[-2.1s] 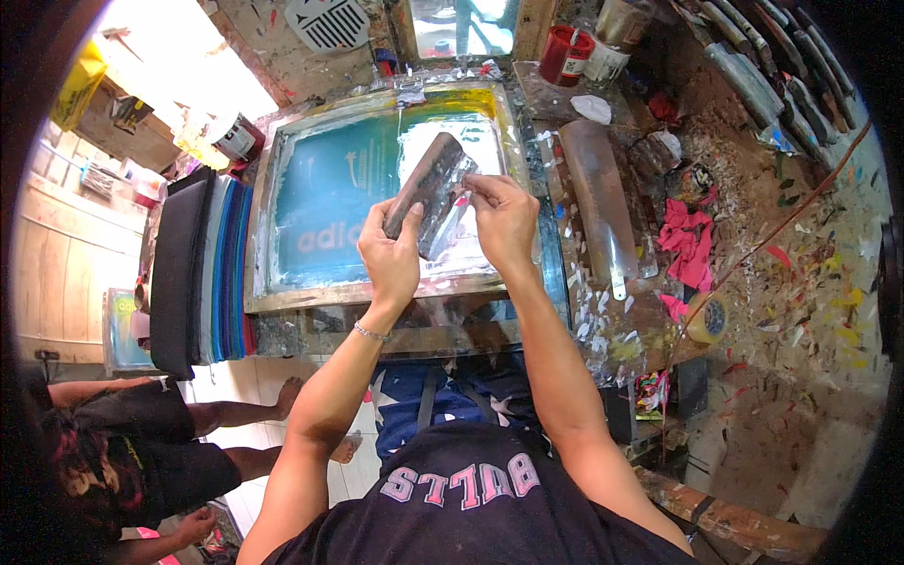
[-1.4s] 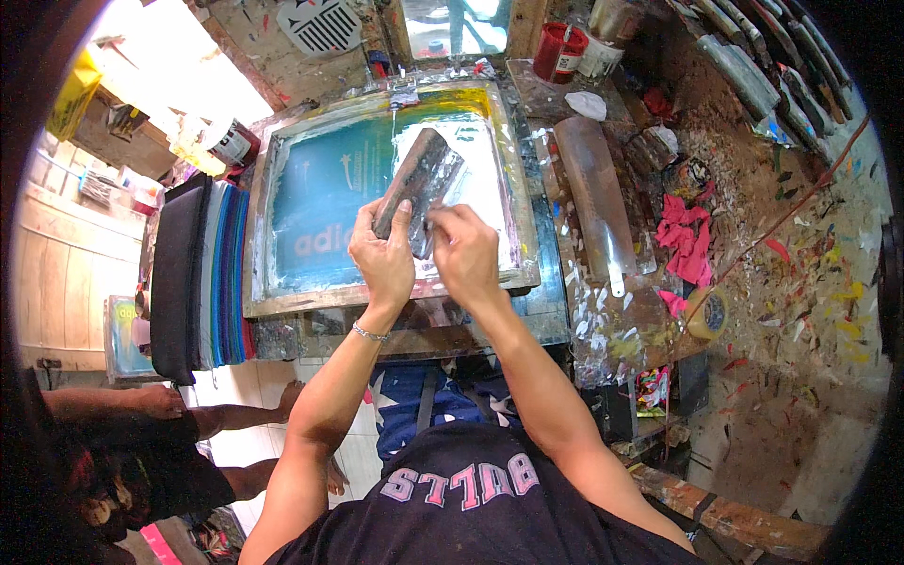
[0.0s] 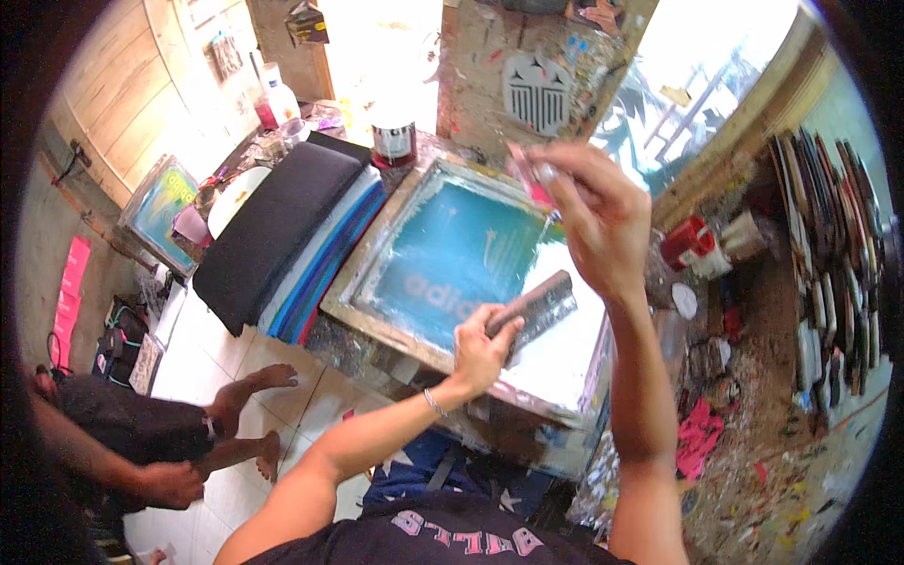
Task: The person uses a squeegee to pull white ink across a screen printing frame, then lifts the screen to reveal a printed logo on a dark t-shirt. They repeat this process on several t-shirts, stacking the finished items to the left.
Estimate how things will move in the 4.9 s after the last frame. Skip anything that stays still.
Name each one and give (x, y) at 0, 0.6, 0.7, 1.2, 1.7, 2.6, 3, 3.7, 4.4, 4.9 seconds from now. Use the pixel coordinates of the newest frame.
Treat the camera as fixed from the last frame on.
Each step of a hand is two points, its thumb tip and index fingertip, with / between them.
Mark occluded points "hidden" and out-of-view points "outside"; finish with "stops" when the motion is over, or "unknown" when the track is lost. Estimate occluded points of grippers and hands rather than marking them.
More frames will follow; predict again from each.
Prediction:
wooden-handled squeegee: (534, 311) (522, 300) (526, 304) (564, 334) (571, 331) (556, 343) (551, 338) (564, 330) (584, 250) (558, 337)
wooden screen printing frame with blue mesh: (473, 282) (473, 282) (473, 282) (473, 282) (473, 282) (473, 282) (473, 282) (473, 282) (485, 297) (492, 291)
pink strip of used tape: (534, 181) (440, 68) hidden hidden hidden hidden hidden hidden hidden hidden
left hand: (518, 320)/(508, 317) (508, 319)/(498, 309) (510, 318)/(502, 305) (562, 350)/(566, 327) (574, 344)/(574, 323) (538, 338)/(535, 322) (537, 337)/(532, 320) (528, 359)/(525, 310) (459, 405)/(457, 376) (463, 398)/(460, 370)
right hand: (543, 172)/(535, 153) (440, 62)/(437, 65) (469, 82)/(469, 83) (570, 356)/(586, 340) (568, 358)/(584, 336) (673, 444)/(675, 443) (677, 448)/(678, 446) (587, 341)/(586, 331) (582, 260)/(591, 248) (565, 337)/(569, 329)

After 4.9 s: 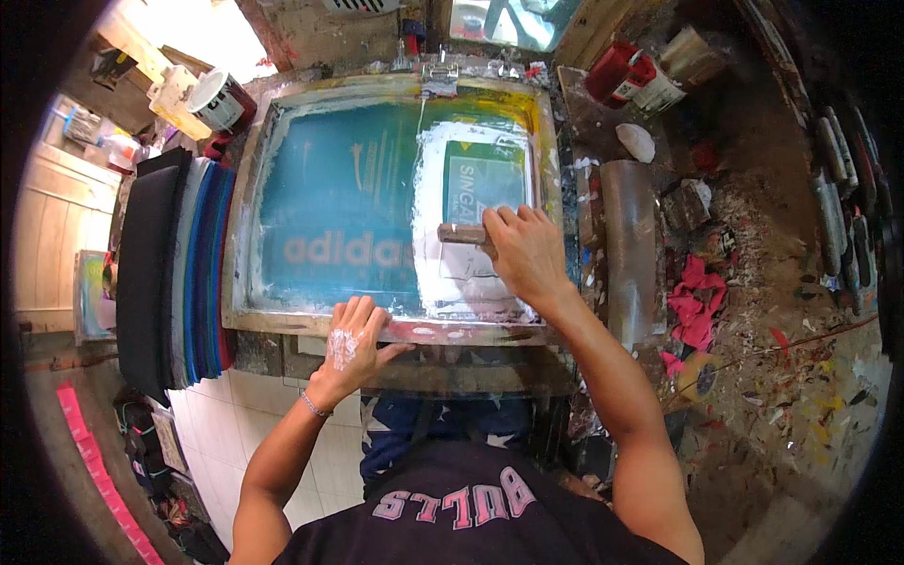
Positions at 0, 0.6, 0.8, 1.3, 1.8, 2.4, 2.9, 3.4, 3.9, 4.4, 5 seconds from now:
wooden-handled squeegee: (483, 237) (490, 246) (488, 260) (473, 277) (475, 275) (485, 266) (471, 262) (474, 261) (473, 265) (472, 263) (487, 273)
left hand: (404, 347)/(384, 320) (452, 258)/(452, 237) (449, 276)/(451, 250) (419, 290)/(433, 269) (428, 289)/(435, 265) (440, 285)/(442, 259) (426, 280)/(432, 252) (427, 280)/(432, 251) (423, 283)/(431, 255) (423, 283)/(432, 256) (428, 284)/(442, 265)
right hand: (492, 234)/(494, 223) (685, 204)/(615, 150) (713, 237)/(647, 180) (726, 318)/(726, 307) (678, 308)/(701, 293) (690, 311)/(692, 302) (689, 308)/(705, 287) (684, 320)/(684, 308) (699, 285)/(709, 276) (691, 282)/(700, 270) (703, 265)/(705, 251)

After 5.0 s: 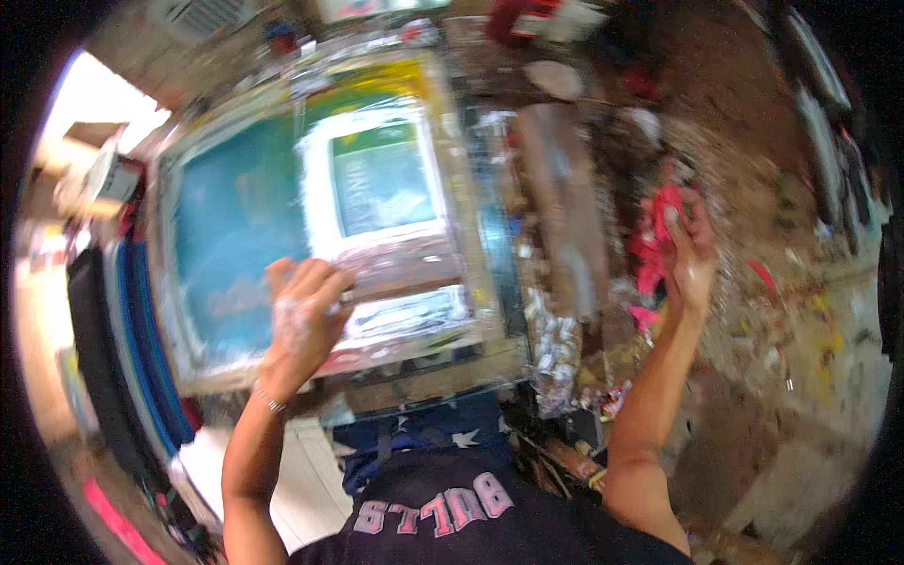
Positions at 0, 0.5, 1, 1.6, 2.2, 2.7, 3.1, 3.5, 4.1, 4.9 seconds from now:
wooden-handled squeegee: (401, 274) (395, 277) (399, 272) (389, 263) (401, 251) (405, 246) (397, 242) (384, 203) (397, 295) (394, 303)
small pink cloth scrap: (668, 205) (421, 280) (430, 268) (675, 212) hidden hidden hidden hidden hidden hidden
left hand: (344, 303)/(349, 281) (354, 308)/(359, 287) (354, 307)/(355, 282) (336, 291)/(337, 264) (349, 275)/(349, 254) (352, 267)/(353, 248) (354, 261)/(352, 242) (340, 273)/(310, 209) (325, 367)/(310, 342) (326, 364)/(309, 341)
right hand: (657, 211)/(657, 192) (436, 267)/(409, 265) (448, 258)/(427, 260) (681, 223)/(676, 206) (662, 244)/(670, 227) (481, 226)/(474, 187) (432, 225)/(430, 203) (395, 227)/(399, 199) (416, 290)/(409, 279) (422, 300)/(411, 290)

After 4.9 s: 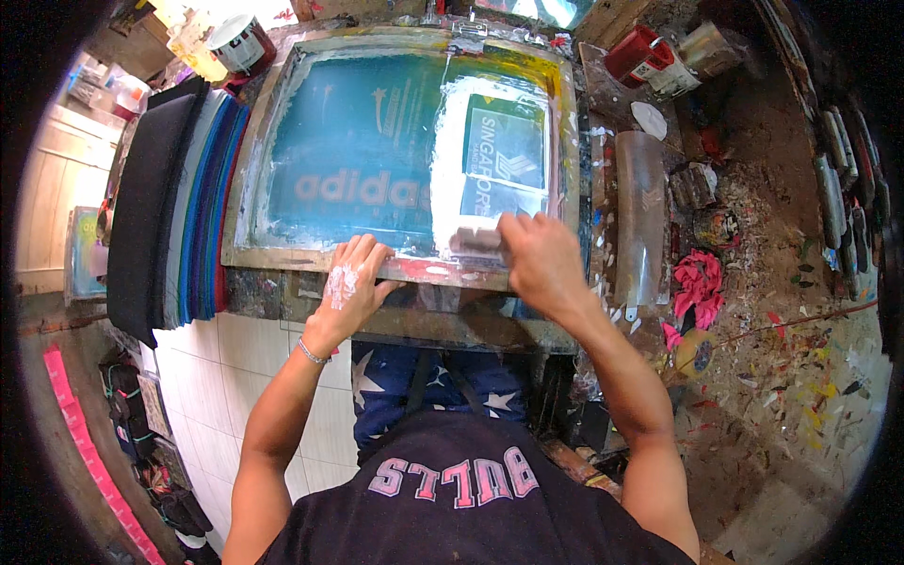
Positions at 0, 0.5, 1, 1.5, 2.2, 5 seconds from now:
wooden-handled squeegee: (492, 242) (506, 101) (494, 187) (497, 87) (493, 241) hidden
wooden screen printing frame with blue mesh: (410, 153) (407, 158) (410, 154) (409, 157) (409, 145) outside
left hand: (390, 286)/(387, 257) (386, 293)/(386, 263) (384, 295)/(386, 262) (384, 298)/(386, 266) (386, 281)/(385, 254) (95, 266)/(67, 281)
right hand: (517, 246)/(511, 235) (526, 102)/(521, 92) (514, 190)/(510, 180) (513, 94)/(508, 80) (507, 248)/(504, 233) unknown

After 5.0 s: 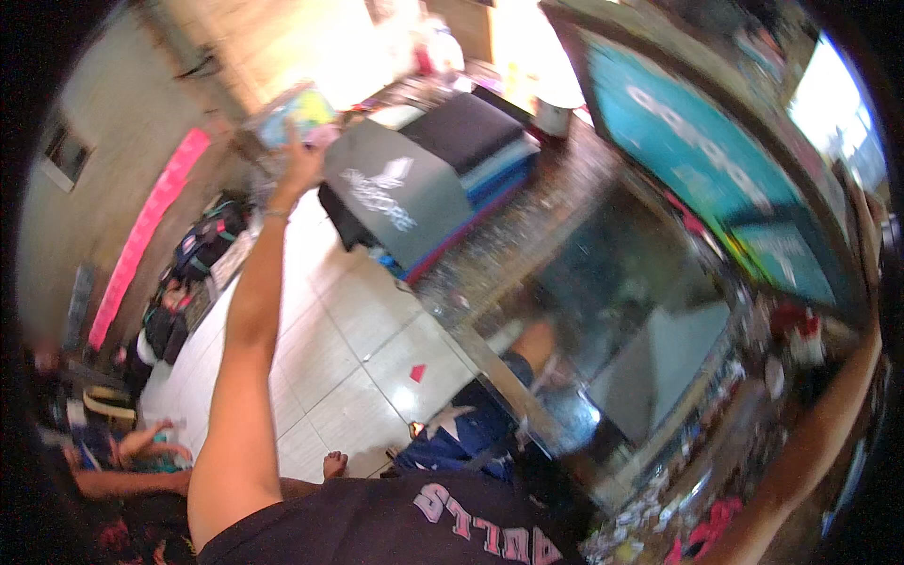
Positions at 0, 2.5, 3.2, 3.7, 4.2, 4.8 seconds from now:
wooden-handled squeegee: (852, 212) hidden (644, 374) (648, 376) (631, 379) (686, 297)
wooden screen printing frame with blue mesh: (713, 162) (764, 259) (620, 298) stops
left hand: (332, 141)/(297, 121) (655, 307)/(687, 210) (535, 376)/(554, 355) stops
right hand: (829, 128)/(831, 148) (819, 215)/(838, 255) (651, 390)/(661, 378) (655, 388)/(656, 379) (648, 397)/(650, 386) (693, 313)/(700, 303)

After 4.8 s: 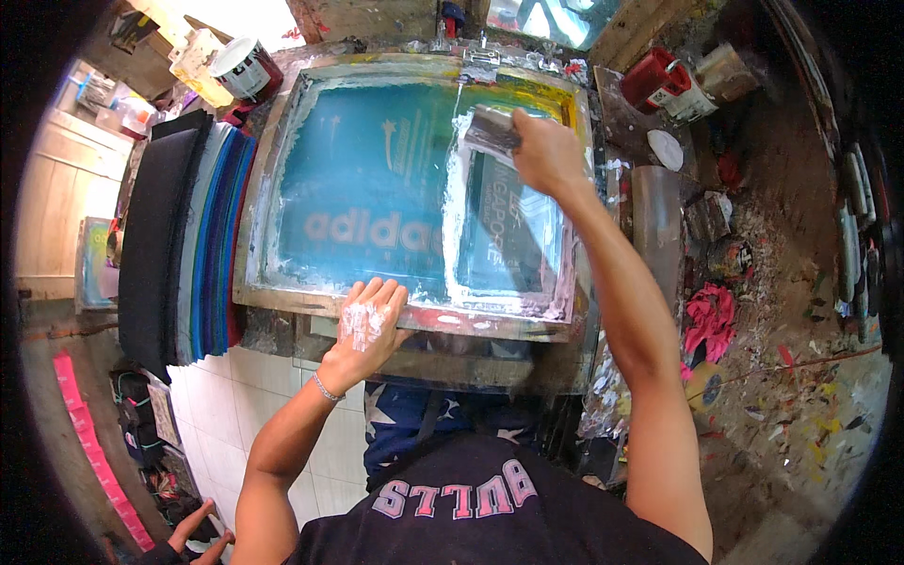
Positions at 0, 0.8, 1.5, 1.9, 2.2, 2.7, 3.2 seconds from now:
wooden-handled squeegee: (501, 134) (485, 246) (521, 121) (514, 229) (506, 266) (508, 258) (510, 203)
right hand: (521, 144)/(522, 129) (504, 245)/(494, 237) (539, 124)/(532, 112) (532, 232)/(535, 223) (529, 271)/(526, 261) (545, 264)/(533, 250) (532, 221)/(524, 210)

